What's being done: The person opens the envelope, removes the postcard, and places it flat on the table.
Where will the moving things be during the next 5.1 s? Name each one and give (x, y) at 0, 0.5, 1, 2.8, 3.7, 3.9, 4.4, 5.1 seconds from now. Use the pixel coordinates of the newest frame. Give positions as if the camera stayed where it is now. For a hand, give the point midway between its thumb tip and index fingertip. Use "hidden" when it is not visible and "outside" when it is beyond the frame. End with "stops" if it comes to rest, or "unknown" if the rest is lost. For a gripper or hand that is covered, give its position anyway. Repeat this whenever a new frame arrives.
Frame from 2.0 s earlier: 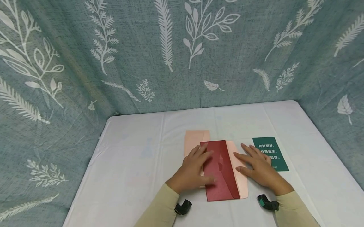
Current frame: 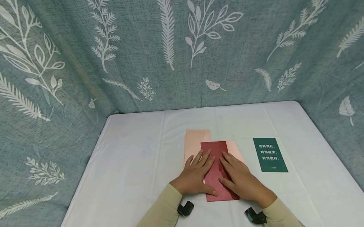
right hand: (211, 167) (211, 166) (212, 166) (218, 161) (226, 157) stops

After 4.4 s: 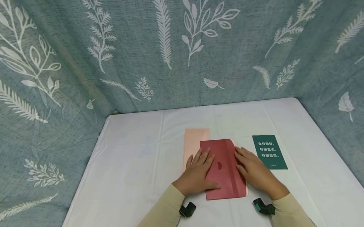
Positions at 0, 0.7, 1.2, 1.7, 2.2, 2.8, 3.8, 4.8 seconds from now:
left hand: (210, 167) (219, 162) (217, 160) (220, 160) (223, 163) unknown
right hand: (226, 157) (226, 157) (226, 157) (227, 158) (227, 157) (226, 157) (220, 155) (219, 159)

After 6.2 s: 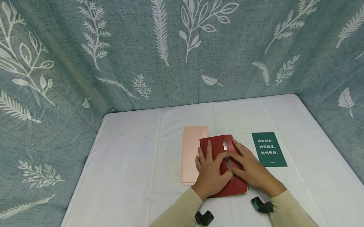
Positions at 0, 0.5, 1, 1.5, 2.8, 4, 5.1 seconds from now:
green postcard with white text: (227, 156) (229, 161) (231, 159) (233, 157) (236, 156) (237, 155) (240, 152)
right hand: (218, 158) (220, 157) (223, 155) (226, 154) (235, 147) (235, 148) (242, 144)

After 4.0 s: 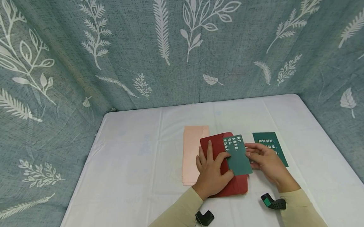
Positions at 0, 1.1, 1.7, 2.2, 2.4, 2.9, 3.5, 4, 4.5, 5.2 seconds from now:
green postcard with white text: (238, 155) (241, 152) (245, 149) (251, 147) (254, 146) (263, 144) stops
left hand: (221, 160) (221, 160) (220, 160) (221, 160) (221, 160) (221, 161) (221, 160) (221, 161) (218, 156) (176, 132)
right hand: (236, 147) (243, 144) (246, 143) (252, 140) (254, 138) (264, 137) (267, 137) (227, 150) (227, 154) (227, 153)

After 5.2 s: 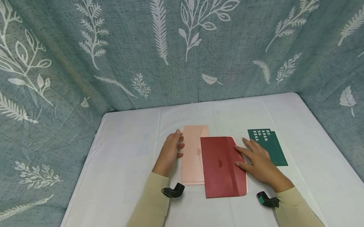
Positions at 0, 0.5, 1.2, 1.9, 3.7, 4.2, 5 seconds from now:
pink envelope: (194, 153) (194, 153) (194, 153) (195, 153) (188, 145) (186, 141) (186, 139)
left hand: (175, 131) (171, 132) (172, 133) (175, 135) (169, 141) (167, 140) (165, 138)

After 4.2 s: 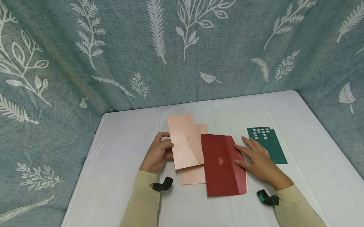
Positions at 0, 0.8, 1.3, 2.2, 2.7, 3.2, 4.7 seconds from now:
pink envelope: (185, 141) (185, 138) (194, 144) (214, 156) (218, 161) (220, 163) (220, 163)
left hand: (166, 139) (164, 137) (173, 141) (191, 152) (197, 156) (195, 158) unknown

